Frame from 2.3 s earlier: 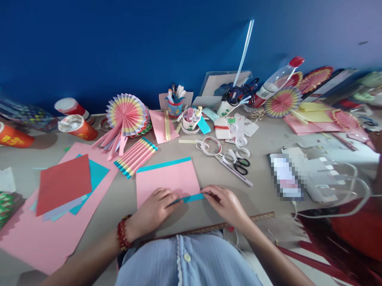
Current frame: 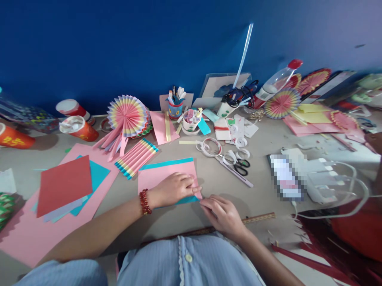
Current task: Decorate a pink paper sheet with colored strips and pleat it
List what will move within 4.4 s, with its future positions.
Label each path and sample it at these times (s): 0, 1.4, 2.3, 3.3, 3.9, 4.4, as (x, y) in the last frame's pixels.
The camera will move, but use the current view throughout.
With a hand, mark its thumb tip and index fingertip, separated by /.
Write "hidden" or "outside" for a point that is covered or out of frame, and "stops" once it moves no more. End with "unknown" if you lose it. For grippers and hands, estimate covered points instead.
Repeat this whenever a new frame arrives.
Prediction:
left hand: (191, 192)/(200, 189) (187, 209)/(196, 198) (190, 184)/(199, 183) (189, 189)/(200, 185) (189, 196)/(200, 192) (186, 199)/(204, 196)
right hand: (206, 206)/(200, 206) (207, 195)/(204, 191) (207, 192)/(201, 187) (208, 191)/(203, 192) (209, 191)/(202, 188) (213, 193)/(206, 189)

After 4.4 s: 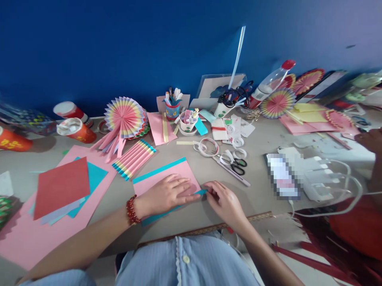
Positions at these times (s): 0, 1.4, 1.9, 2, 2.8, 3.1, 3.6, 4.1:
pink paper sheet with teal border: (167, 188) (173, 177) stops
long teal paper strip: (171, 209) (174, 196) stops
left hand: (183, 199)/(201, 195) (186, 195)/(197, 184) (182, 196)/(190, 181) (181, 196)/(189, 181) (198, 218)/(203, 202) (195, 211)/(202, 203) (196, 218)/(203, 200) (195, 218)/(203, 200)
right hand: (210, 192)/(203, 188) (210, 196)/(205, 193) (210, 197)/(198, 188) (210, 197)/(198, 188) (209, 197)/(206, 189) (210, 200)/(206, 192) (212, 201)/(203, 196) (212, 203)/(201, 197)

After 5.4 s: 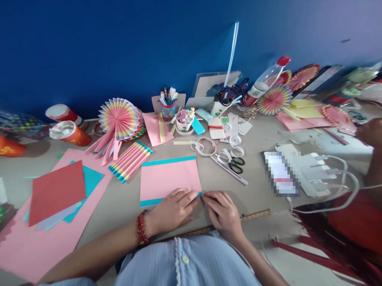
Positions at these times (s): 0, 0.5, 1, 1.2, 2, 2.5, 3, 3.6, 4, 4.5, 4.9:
left hand: (194, 218)/(200, 199) (195, 220)/(199, 198) (195, 220)/(199, 199) (195, 221)/(199, 199) (196, 220)/(199, 198) (191, 209)/(195, 203) (192, 208)/(195, 206) (195, 210)/(201, 202) (196, 208)/(199, 201) stops
right hand: (211, 203)/(200, 197) (211, 203)/(200, 196) (211, 203)/(199, 195) (211, 202)/(199, 195) (212, 205)/(200, 198) (202, 198)/(201, 192) (206, 194)/(201, 190) (208, 191)/(205, 191) stops

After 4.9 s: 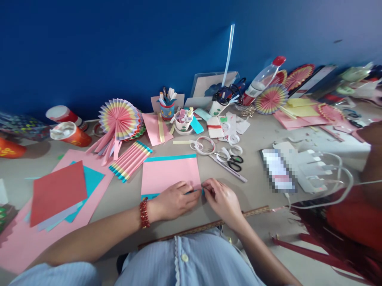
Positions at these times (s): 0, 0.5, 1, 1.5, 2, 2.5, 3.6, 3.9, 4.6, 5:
pink paper sheet with teal border: (171, 176) (171, 176) (171, 176) (159, 185) (160, 185) (175, 171) (158, 184) (162, 191) (166, 190) (166, 190)
long teal paper strip: (171, 194) (172, 194) (172, 194) (163, 204) (165, 205) hidden (161, 197) (165, 211) (169, 208) (169, 208)
small teal paper scrap: hidden hidden (212, 191) (203, 169) stops
left hand: (194, 207)/(198, 200) (195, 213)/(198, 200) (195, 213)/(200, 197) (185, 208)/(196, 199) (174, 195)/(185, 185) (105, 174)/(117, 171) (113, 188)/(117, 188) (127, 191)/(134, 193) (140, 207)/(141, 192) (144, 201)/(145, 188)
right hand: (208, 189)/(204, 188) (210, 191)/(205, 190) (217, 188)/(212, 186) (209, 169)/(201, 165) (194, 185)/(187, 186) (199, 161)/(200, 160) (201, 178)/(197, 180) (203, 190)/(190, 193) (189, 192)/(180, 180) (188, 188)/(182, 173)

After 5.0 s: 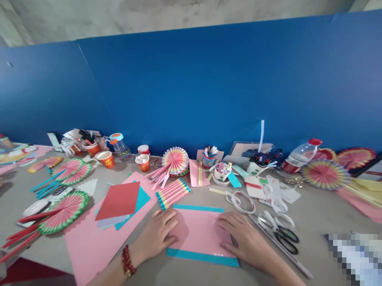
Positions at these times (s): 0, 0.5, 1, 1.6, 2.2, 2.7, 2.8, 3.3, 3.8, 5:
long pale yellow paper strip: (200, 174) (200, 174) (199, 169) (198, 163) (207, 201) (225, 202) (237, 200) (255, 193) (244, 195) (198, 217)
short pale yellow paper strips: (209, 177) (209, 177) (209, 177) (209, 177) (209, 177) (209, 177) (209, 177) (203, 176) (197, 175) (200, 189)
left hand: (176, 238)/(180, 223) (181, 216)/(183, 214) (206, 176)/(203, 169) (201, 176)/(201, 172) (203, 210)/(207, 207) (201, 200)/(203, 197) (201, 190)/(203, 191) unknown
right hand: (223, 245)/(217, 224) (222, 240)/(217, 227) (222, 243)/(217, 229) (223, 235)/(216, 226) (219, 214)/(213, 204) (239, 200)/(239, 204) (249, 196)/(250, 201) (269, 193)/(269, 198) (256, 193)/(256, 197) (219, 219)/(223, 228)

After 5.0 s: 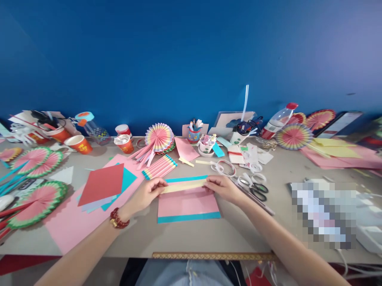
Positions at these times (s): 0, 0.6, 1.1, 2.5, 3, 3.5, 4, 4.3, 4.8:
long pale yellow paper strip: (184, 186) (187, 199) stops
left hand: (165, 187)/(166, 187) (169, 199)/(171, 196) (172, 197)/(172, 200) (169, 196)/(170, 199) (169, 195)/(170, 198) (167, 196)/(168, 198) (166, 196)/(171, 195) (180, 212)/(189, 204) (184, 221)/(190, 199)
right hand: (204, 184)/(208, 191) (208, 197)/(203, 197) (206, 199)/(203, 201) (207, 196)/(206, 198) stops

